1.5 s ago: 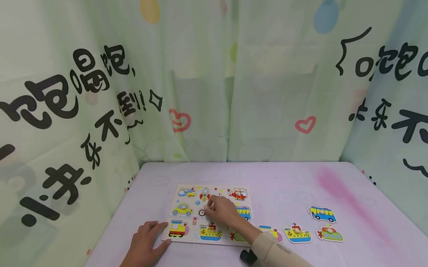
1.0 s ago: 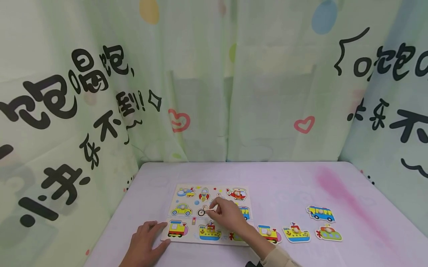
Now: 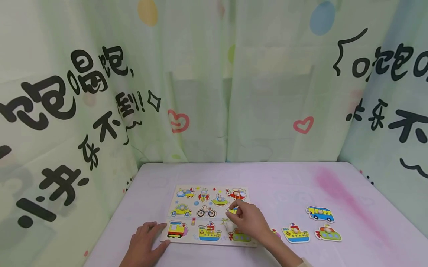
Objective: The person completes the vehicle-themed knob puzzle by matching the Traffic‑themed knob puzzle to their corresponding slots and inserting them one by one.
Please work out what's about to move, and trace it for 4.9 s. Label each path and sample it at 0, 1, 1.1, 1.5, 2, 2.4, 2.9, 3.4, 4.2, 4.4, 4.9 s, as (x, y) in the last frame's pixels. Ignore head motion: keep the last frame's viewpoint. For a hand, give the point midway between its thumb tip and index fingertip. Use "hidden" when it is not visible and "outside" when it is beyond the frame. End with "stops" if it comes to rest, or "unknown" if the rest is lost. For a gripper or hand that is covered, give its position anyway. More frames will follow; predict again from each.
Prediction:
right hand: (233, 210) (262, 209) (265, 210) (280, 208) (295, 209) (304, 211) (311, 209) (317, 207) (321, 210) (322, 210) (319, 206)

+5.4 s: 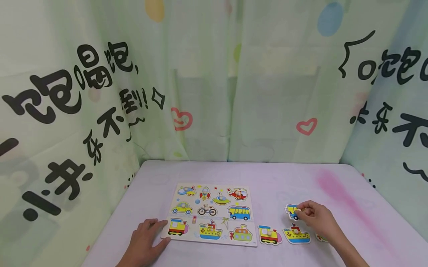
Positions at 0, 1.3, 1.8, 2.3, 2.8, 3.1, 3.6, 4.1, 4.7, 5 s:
blue and yellow bus puzzle piece: (299, 212) (267, 212) (258, 212) (250, 213) (244, 212) (240, 212) stops
right hand: (300, 208) (270, 209) (261, 210) (255, 211) (248, 210) (244, 210) (243, 210) (242, 211) (249, 213) (253, 217)

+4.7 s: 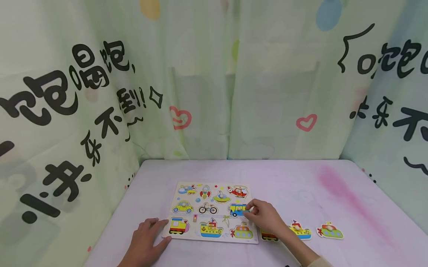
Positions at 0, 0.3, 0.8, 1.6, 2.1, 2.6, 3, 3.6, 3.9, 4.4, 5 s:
yellow and red train puzzle piece: (269, 235) (269, 235) (269, 235) (269, 235) (270, 232) (270, 230) (264, 231) (245, 234) (234, 231) (220, 229) (212, 231)
right hand: (250, 211) (253, 215) (262, 222) (270, 227) (271, 229) (273, 226) (265, 228) (246, 231) (237, 228) (223, 225) (216, 226)

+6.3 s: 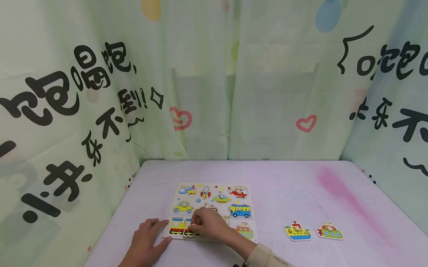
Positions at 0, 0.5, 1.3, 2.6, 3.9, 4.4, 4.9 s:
yellow and red train puzzle piece: (192, 228) (184, 227) (179, 226) stops
right hand: (197, 225) (189, 224) (184, 223) (181, 226) (204, 235) (219, 232) (235, 230)

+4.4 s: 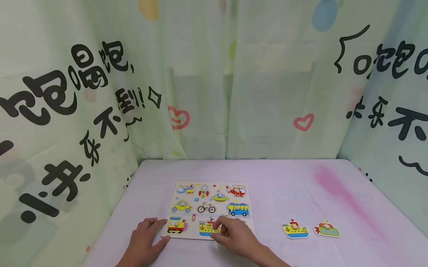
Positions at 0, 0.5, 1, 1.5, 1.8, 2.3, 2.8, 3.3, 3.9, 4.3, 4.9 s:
right hand: (217, 231) (233, 228) (244, 231) (250, 231) (254, 230) (266, 231) (281, 227) (292, 227) (296, 224) (297, 224) (292, 223)

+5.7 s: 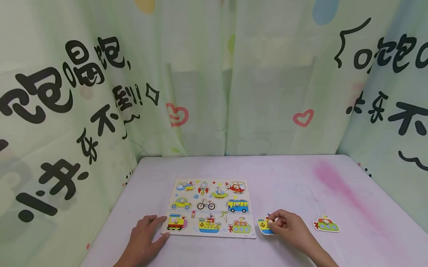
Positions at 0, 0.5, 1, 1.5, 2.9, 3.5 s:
yellow and blue ship puzzle piece: (270, 225) (255, 227) (244, 230) (234, 231) (212, 225) (210, 224)
right hand: (272, 221) (259, 222) (248, 225) (238, 226) (217, 222) (214, 221)

